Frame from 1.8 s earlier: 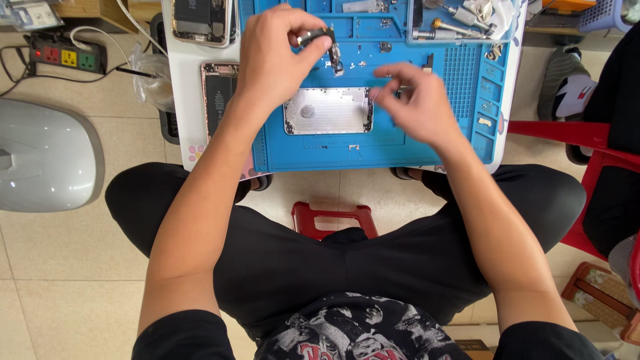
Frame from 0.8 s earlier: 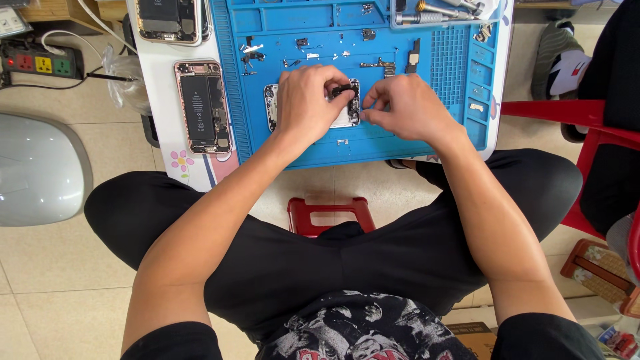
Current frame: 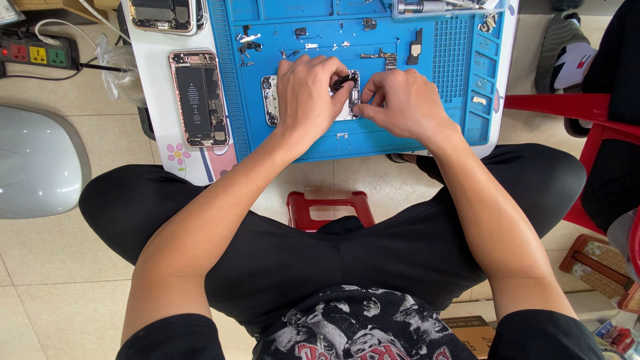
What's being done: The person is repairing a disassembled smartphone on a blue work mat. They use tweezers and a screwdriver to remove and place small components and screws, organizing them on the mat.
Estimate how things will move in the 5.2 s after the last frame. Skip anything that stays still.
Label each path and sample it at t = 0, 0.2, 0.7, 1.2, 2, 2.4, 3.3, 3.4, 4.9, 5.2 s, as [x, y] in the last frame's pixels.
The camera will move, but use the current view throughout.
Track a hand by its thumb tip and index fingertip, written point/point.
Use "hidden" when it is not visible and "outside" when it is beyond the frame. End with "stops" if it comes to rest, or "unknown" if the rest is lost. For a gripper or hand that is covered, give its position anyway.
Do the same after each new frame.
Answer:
black flex cable assembly: [350, 83] [350, 83] [350, 83] [349, 81] [348, 80] [348, 80] [349, 80] [349, 80] [361, 88] [369, 93]
silver phone back housing: [311, 98] [310, 99] [311, 99] [310, 97] [310, 96] [309, 96] [310, 96] [310, 96] [323, 98] [333, 103]
left hand: [351, 83]/[343, 79] [351, 83]/[342, 80] [354, 93]/[345, 74] [349, 112]/[342, 56] [346, 111]/[342, 66] [347, 110]/[342, 67] [347, 110]/[341, 67] [346, 110]/[341, 67] [356, 118]/[358, 79] [367, 122]/[368, 86]
right hand: [354, 109]/[367, 105] [349, 108]/[368, 107] [352, 109]/[368, 106] [367, 107]/[371, 100] [361, 103]/[357, 107] [356, 106]/[357, 106] [356, 116]/[359, 106] [356, 116]/[360, 107] [510, 205]/[517, 203] [507, 268]/[497, 263]

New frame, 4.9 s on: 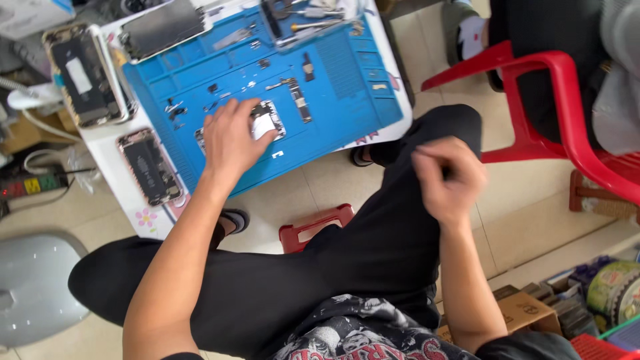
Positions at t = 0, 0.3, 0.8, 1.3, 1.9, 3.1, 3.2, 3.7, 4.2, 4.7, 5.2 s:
black flex cable assembly: [268, 110] [279, 112] [274, 102] [274, 102] [283, 114] [280, 114] stops
metal tweezers: hidden hidden hidden hidden hidden [310, 98] [306, 96] [297, 113] [295, 118] [288, 118] [289, 117]
silver phone back housing: [241, 130] [254, 131] [247, 118] [247, 118] [254, 135] stops
left hand: [272, 135]/[259, 104] [286, 135]/[271, 106] [282, 125]/[265, 95] [277, 139]/[267, 118] [283, 140]/[282, 128] [286, 142]/[274, 117] [286, 142]/[275, 118] [285, 143]/[273, 118] [285, 143]/[274, 118] [284, 141]/[273, 131] [284, 140]/[275, 131]
right hand: [416, 156]/[419, 151] [494, 221]/[485, 220] [437, 244]/[433, 246] [415, 188]/[415, 183] [496, 175]/[501, 165] [315, 98]/[310, 97] [316, 97]/[312, 102] [297, 114]/[295, 119] stops

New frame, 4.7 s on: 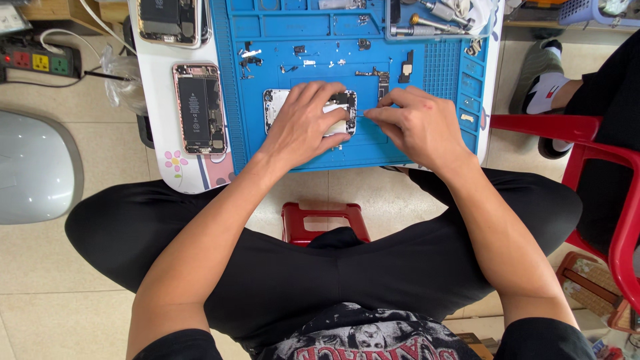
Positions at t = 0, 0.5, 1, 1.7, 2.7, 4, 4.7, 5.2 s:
metal tweezers: [368, 116] [369, 115] [367, 115] [378, 98] [371, 100] [368, 102] [370, 102] [398, 106]
left hand: [346, 135]/[340, 120] [348, 134]/[342, 120] [348, 134]/[342, 119] [349, 136]/[344, 118] [348, 136]/[350, 110] [347, 137]/[349, 110] [347, 138]/[349, 118] [347, 139]/[346, 121]
right hand: [376, 117]/[370, 121] [380, 118]/[373, 122] [375, 119]/[370, 121] [380, 98]/[372, 96] [377, 102]/[372, 104] [379, 101]/[372, 102] [378, 105]/[370, 105] [399, 106]/[392, 101]

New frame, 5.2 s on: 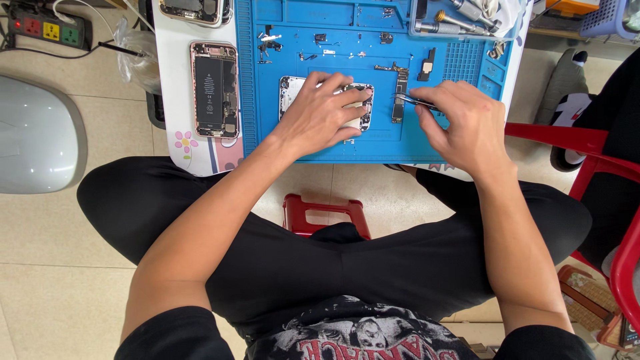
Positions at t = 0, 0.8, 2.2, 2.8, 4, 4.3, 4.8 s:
metal tweezers: [417, 102] [434, 86] [334, 144] [330, 143] [363, 123] [403, 103] [413, 96]
left hand: [360, 133]/[361, 114] [357, 131]/[361, 121] [325, 79]/[331, 61] [339, 92]/[335, 56] [305, 69]/[316, 58] [333, 98]/[347, 90] [359, 99]/[364, 101]
right hand: [419, 103]/[412, 96] [441, 106]/[426, 103] [317, 148]/[317, 141] [314, 142]/[314, 138] [343, 124]/[339, 125] [383, 101]/[378, 101] [396, 97]/[388, 97]

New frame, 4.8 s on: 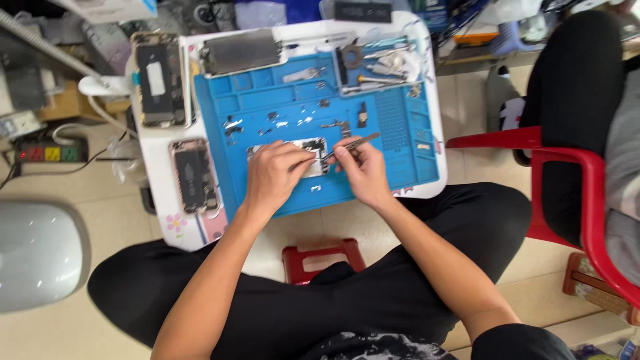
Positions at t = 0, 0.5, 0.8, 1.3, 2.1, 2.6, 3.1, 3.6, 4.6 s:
metal tweezers: [352, 145] [359, 143] [364, 149] [377, 150] [362, 152] [377, 151] [367, 157] [374, 143] [361, 154]
left hand: [310, 157]/[314, 158] [308, 150]/[314, 149] [299, 158]/[306, 156] [302, 157]/[305, 157] [305, 156]/[311, 152] [316, 158]/[319, 155] [323, 166]/[323, 164] [312, 157]/[318, 150] [308, 151]/[314, 144]
right hand: [339, 149]/[333, 150] [348, 147]/[343, 147] [346, 149]/[344, 147] [355, 147]/[357, 147] [341, 151]/[339, 147] [351, 151]/[349, 148] [341, 150]/[340, 143] [346, 144]/[340, 143] [336, 154]/[339, 150]

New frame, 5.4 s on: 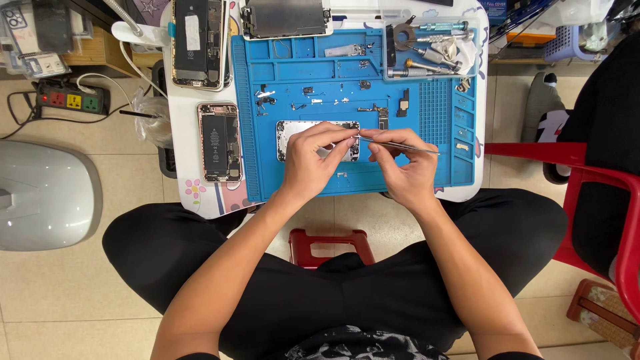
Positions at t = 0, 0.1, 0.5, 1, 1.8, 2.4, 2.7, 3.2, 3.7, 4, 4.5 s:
metal tweezers: [399, 145] [399, 146] [397, 145] [399, 147] [401, 147] [394, 152] [388, 147] [385, 150] stops
left hand: [351, 137]/[360, 128] [351, 137]/[359, 128] [351, 137]/[359, 128] [354, 138]/[359, 128] [357, 139]/[361, 134] [344, 155]/[348, 155] [345, 153]/[349, 153] stops
right hand: [368, 139]/[371, 138] [368, 139]/[369, 139] [366, 139]/[368, 137] [367, 138]/[368, 137] [370, 142]/[372, 140] [375, 151]/[372, 146] [370, 149]/[366, 145] stops

